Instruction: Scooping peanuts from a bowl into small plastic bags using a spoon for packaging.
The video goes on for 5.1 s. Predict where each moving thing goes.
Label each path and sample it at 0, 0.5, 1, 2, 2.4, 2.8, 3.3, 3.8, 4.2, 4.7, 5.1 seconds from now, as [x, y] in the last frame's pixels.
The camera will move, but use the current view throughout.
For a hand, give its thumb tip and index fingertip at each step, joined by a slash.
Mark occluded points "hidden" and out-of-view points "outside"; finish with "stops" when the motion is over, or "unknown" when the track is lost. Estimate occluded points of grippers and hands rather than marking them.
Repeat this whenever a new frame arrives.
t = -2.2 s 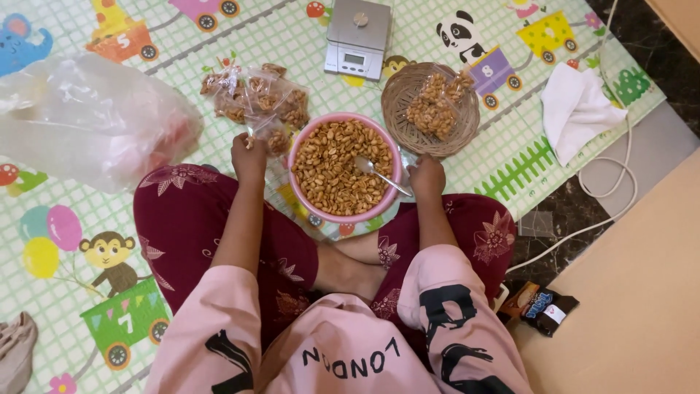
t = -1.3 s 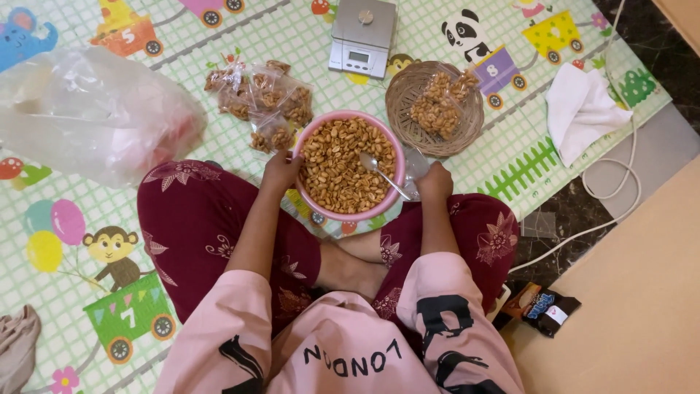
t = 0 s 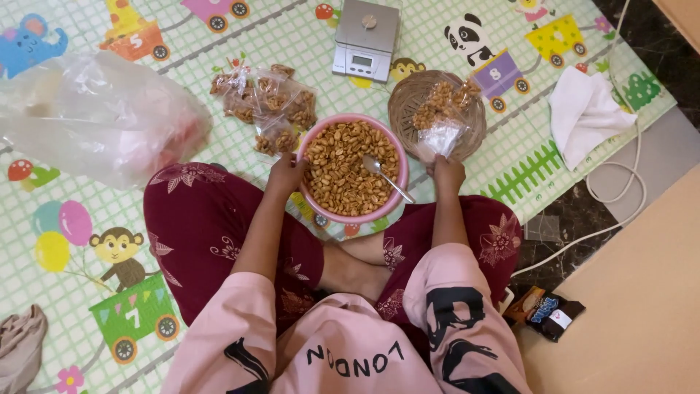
stack of empty clear plastic bags: [439, 139] [439, 156] [424, 143] stops
round wicker basket: [436, 117] [433, 129] stops
small clear plastic bag: hidden hidden [446, 147] [348, 199] [357, 190] [345, 186] [341, 180] [343, 181] [349, 182] [338, 183] [331, 178]
left hand: [307, 162]/[299, 162] [306, 163]/[298, 162] [299, 157]/[289, 154] [326, 205]/[326, 194] [343, 211]/[341, 202] [350, 215]/[344, 206] [341, 208]/[341, 201] [339, 206]/[338, 200] [342, 204]/[339, 201] [342, 203]/[336, 184] [357, 201]/[357, 181]
right hand: [437, 155]/[437, 158] [440, 172]/[456, 170] [452, 156]/[458, 157] [352, 203]/[368, 183] [334, 209]/[348, 200] [347, 210]/[346, 205] [347, 206]/[343, 193] [347, 201]/[345, 197] [354, 196]/[355, 195] [349, 198]/[345, 195] [355, 201]/[357, 193]

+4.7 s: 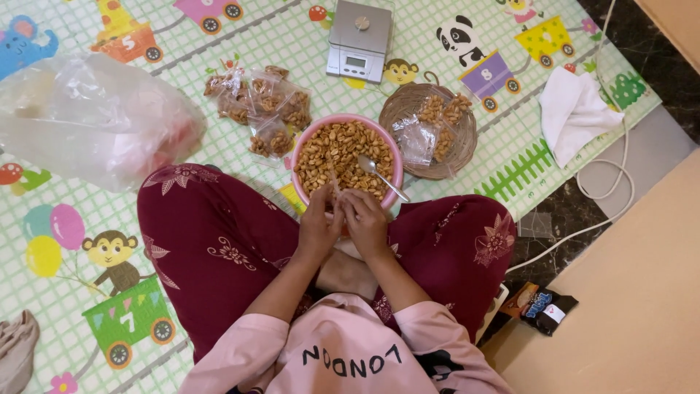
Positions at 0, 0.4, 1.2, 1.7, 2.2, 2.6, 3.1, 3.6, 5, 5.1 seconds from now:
metal spoon: [381, 175] [381, 175] [381, 175] [380, 170] [367, 170] [372, 175] [385, 175] [365, 190] [379, 177] [373, 180]
small clear plastic bag: [334, 184] [327, 179] [336, 197] [319, 193] [331, 200] [329, 199] [337, 199] stops
left hand: [338, 204]/[332, 185] [353, 202]/[353, 182] [355, 206]/[351, 188] [334, 191]/[315, 178] [345, 203]/[333, 187] [342, 198]/[337, 186] [346, 202]/[333, 183] [359, 207]/[344, 185] [348, 201]/[337, 179] [349, 203]/[338, 179]
right hand: [345, 199]/[341, 196] [351, 202]/[352, 194] [356, 202]/[353, 192] [396, 182]/[403, 175] [389, 171]/[379, 168] [392, 172]/[379, 174] [418, 170]/[400, 172] [385, 178]/[372, 184] [412, 173]/[393, 174] [407, 175]/[389, 178]

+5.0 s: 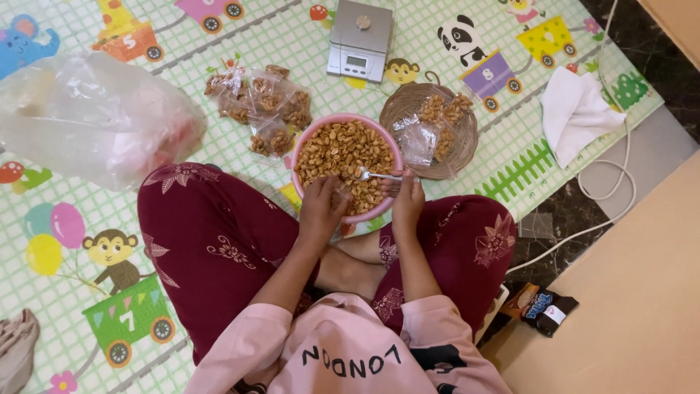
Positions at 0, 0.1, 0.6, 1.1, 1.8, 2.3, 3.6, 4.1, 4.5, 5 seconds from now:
metal spoon: [378, 176] [373, 179] [365, 181] [370, 175] [361, 187] [383, 174] [360, 191] [378, 179] [372, 179] [361, 189]
right hand: [412, 172]/[393, 173] [407, 174]/[389, 177] [386, 182]/[374, 179] [391, 172]/[379, 174] [380, 180]/[366, 185] [399, 176]/[388, 173] [377, 189]/[363, 190] [393, 178]/[382, 177] [395, 174]/[382, 177] [382, 183]/[368, 187]

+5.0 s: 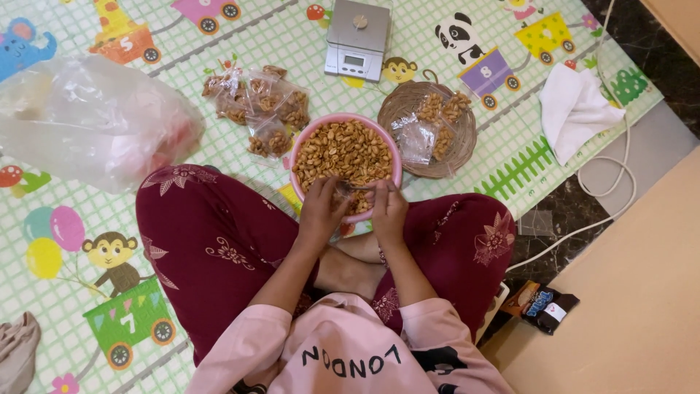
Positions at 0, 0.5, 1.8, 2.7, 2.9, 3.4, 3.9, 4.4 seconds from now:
metal spoon: [360, 188] [367, 184] [377, 171] stops
small clear plastic bag: [342, 197] [342, 194] [262, 133] [266, 132] [268, 130] stops
small clear plastic bag: hidden hidden hidden [444, 161] [455, 157] [369, 159] [345, 181] [345, 173]
left hand: [352, 202]/[339, 178] [351, 201]/[336, 176] [275, 138]/[246, 133] [268, 144]/[245, 135] [273, 146]/[250, 135] [343, 190]/[338, 180] [350, 201]/[343, 194] [339, 197]/[341, 192]
right hand: [382, 182]/[367, 186] [396, 184]/[380, 185] [394, 178]/[396, 173] [441, 170]/[443, 172] [456, 170]/[455, 170] [376, 183]/[380, 172] [349, 203]/[349, 199] [338, 201]/[347, 199]

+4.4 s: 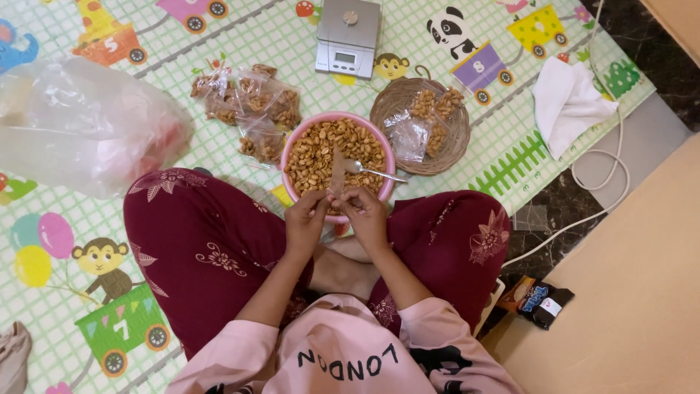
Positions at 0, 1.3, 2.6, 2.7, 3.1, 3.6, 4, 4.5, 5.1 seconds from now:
small clear plastic bag: [337, 175] [318, 193] [339, 200] [338, 201] [340, 194] stops
left hand: [331, 199]/[333, 195] [337, 203]/[337, 204] [335, 202]/[335, 203] [335, 201]/[335, 204] [339, 202]/[338, 181] [345, 196]/[343, 172] [347, 198]/[347, 175] [349, 200]/[345, 176] [343, 199]/[346, 180]
right hand: [330, 203]/[339, 201] [348, 199]/[346, 209] [349, 195]/[349, 197] [348, 193]/[347, 197] [350, 193]/[344, 187] [351, 197]/[345, 193] [351, 196]/[345, 196] [350, 202]/[346, 194] [342, 203]/[344, 187]

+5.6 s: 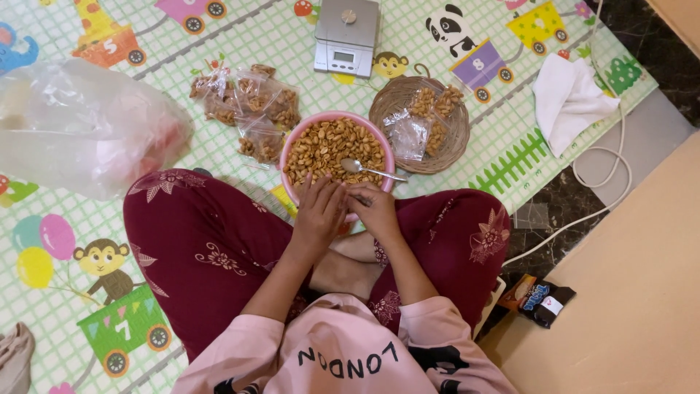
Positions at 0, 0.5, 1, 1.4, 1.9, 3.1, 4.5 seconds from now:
metal spoon: [369, 171] [369, 171] [369, 171] [370, 171] [364, 168] [371, 161] [378, 156]
small clear plastic bag: [342, 197] [341, 196] [338, 195] [317, 188] stops
left hand: [345, 199]/[345, 183] [349, 200]/[345, 184] [343, 196]/[340, 182] [328, 193]/[313, 174] [331, 195]/[314, 175] [324, 194]/[314, 174] [325, 194]/[313, 175]
right hand: [347, 200]/[344, 193] [341, 204]/[343, 188] [343, 199]/[344, 186] [386, 184]/[398, 174] [385, 172]/[381, 164] [388, 167]/[382, 162] [405, 164]/[399, 157]

